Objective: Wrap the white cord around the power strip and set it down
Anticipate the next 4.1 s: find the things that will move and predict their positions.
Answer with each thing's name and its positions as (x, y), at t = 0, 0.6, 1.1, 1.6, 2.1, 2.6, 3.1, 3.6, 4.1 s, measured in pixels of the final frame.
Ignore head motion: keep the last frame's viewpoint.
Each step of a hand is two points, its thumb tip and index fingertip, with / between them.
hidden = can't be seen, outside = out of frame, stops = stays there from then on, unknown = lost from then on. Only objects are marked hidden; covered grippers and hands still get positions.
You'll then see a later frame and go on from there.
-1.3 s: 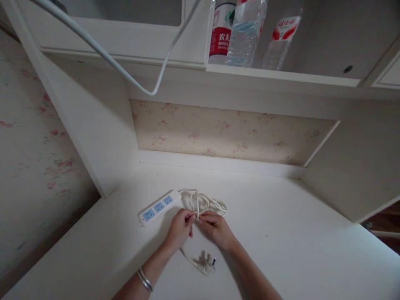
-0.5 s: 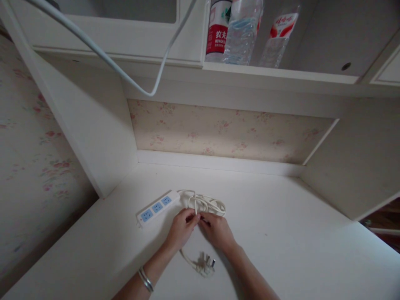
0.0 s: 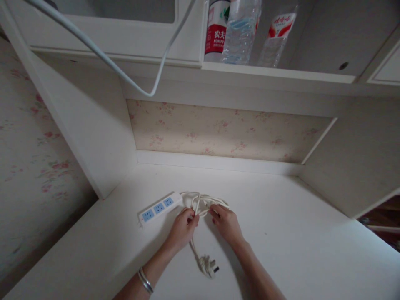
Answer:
white power cord with plug: (201, 206) (202, 205) (205, 205) (208, 201) (211, 199) (212, 200) (214, 200) (207, 205) (206, 206)
left hand: (199, 215)/(197, 220) (200, 216)/(199, 221) (199, 232)/(199, 216) (198, 231)/(200, 227) (187, 224)/(192, 217) (187, 222)/(191, 212) (195, 221)/(197, 212) (196, 213)/(196, 217) (197, 212)/(199, 216)
right hand: (213, 212)/(209, 212) (209, 210)/(207, 210) (212, 209)/(207, 210) (217, 204)/(213, 203) (223, 202)/(219, 200) (218, 204)/(217, 199) (216, 206)/(212, 209) (206, 214)/(202, 221) (205, 213)/(200, 218)

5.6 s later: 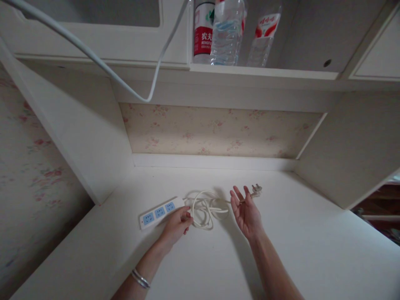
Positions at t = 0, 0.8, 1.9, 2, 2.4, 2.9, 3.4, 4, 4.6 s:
left hand: (195, 218)/(193, 211) (197, 223)/(194, 221) (194, 216)/(196, 216) (195, 216)/(196, 216) (194, 215)/(195, 214) (198, 219)/(201, 217) (195, 223)/(202, 213) (186, 220)/(187, 225) (194, 240)/(195, 243)
right hand: (245, 192)/(246, 187) (248, 193)/(242, 188) (215, 212)/(214, 218) (213, 215)/(211, 219) (206, 221)/(206, 226) (203, 221)/(200, 222) (203, 218)/(198, 209) (207, 216)/(204, 204) (212, 206)/(206, 204)

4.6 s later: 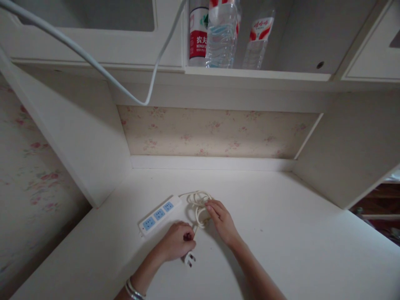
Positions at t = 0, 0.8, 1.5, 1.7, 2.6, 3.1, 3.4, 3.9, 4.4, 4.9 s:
white power strip with blue sockets: (159, 215) (159, 215) (159, 215) (159, 215) (159, 215) (169, 207) (165, 206) (135, 208) (130, 213) (130, 213)
white power cord with plug: (200, 206) (206, 208) (209, 211) (211, 214) (204, 205) (207, 205) (211, 205) (217, 210) (200, 218) (200, 216)
left hand: (192, 242)/(193, 245) (205, 225)/(207, 225) (200, 215)/(201, 219) (199, 214)/(200, 216) (195, 216)/(194, 222) (180, 212)/(178, 199) (169, 208)/(166, 198) (144, 206)/(137, 202) (167, 205)/(166, 199) (191, 219)/(194, 209)
right hand: (210, 208)/(204, 206) (201, 247)/(202, 239) (252, 234)/(250, 239) (260, 224)/(257, 228) (220, 224)/(217, 223) (237, 208)/(233, 206) (247, 204)/(244, 203) (257, 203)/(253, 203) (238, 207)/(234, 203) (231, 209)/(227, 205)

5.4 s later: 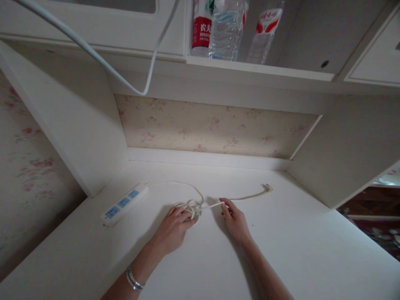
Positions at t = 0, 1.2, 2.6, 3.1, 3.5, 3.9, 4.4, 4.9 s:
white power cord with plug: (192, 210) (189, 217) (186, 218) (189, 215) (191, 211) (190, 210) stops
left hand: (189, 225)/(200, 221) (182, 213)/(180, 213) (180, 216)/(181, 213) (184, 240)/(183, 215) (189, 235)/(185, 217) (190, 232)/(185, 217) (190, 232)/(184, 218) (189, 231)/(185, 214)
right hand: (223, 205)/(220, 200) (239, 201)/(243, 200) (228, 205)/(231, 204) (235, 203)/(240, 200) (214, 218)/(214, 218) (203, 216)/(204, 227) (228, 231)/(223, 219) (203, 221)/(200, 225)

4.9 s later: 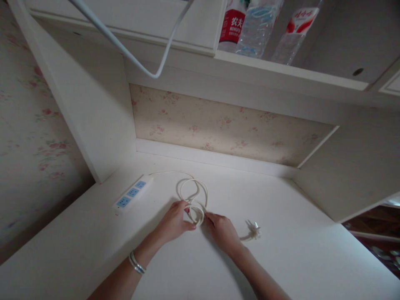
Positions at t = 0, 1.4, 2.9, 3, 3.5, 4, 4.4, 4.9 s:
white power cord with plug: (194, 204) (193, 203) (192, 200) (190, 203) (191, 208) (189, 197) (200, 213) (198, 210)
left hand: (193, 227)/(190, 210) (193, 225)/(189, 206) (189, 209)/(193, 210) (185, 204)/(190, 206) (173, 189)/(172, 188) (186, 204)/(187, 197) (201, 235)/(204, 221) (197, 226)/(198, 227)
right hand: (208, 219)/(204, 222) (232, 231)/(226, 221) (198, 209)/(195, 205) (197, 216)/(191, 211) (201, 215)/(198, 204) (193, 213)/(181, 199) (242, 186)/(237, 178) (284, 205)/(282, 200)

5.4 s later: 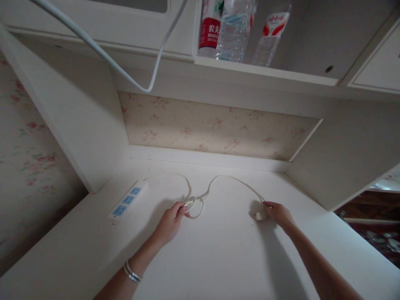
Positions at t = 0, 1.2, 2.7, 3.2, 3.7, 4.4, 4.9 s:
white power cord with plug: (195, 205) (202, 208) (200, 208) (196, 210) (202, 208) (203, 203) (215, 202)
left hand: (186, 207)/(189, 212) (195, 226)/(195, 231) (201, 221)/(197, 234) (201, 237)/(196, 245) (195, 264)/(192, 270) (189, 216)/(188, 223) (185, 230)/(187, 234)
right hand: (266, 204)/(264, 203) (211, 203)/(213, 199) (210, 202)/(210, 201) (204, 205)/(204, 204) (214, 200)/(213, 199) (218, 198)/(219, 197) (231, 196)/(233, 196)

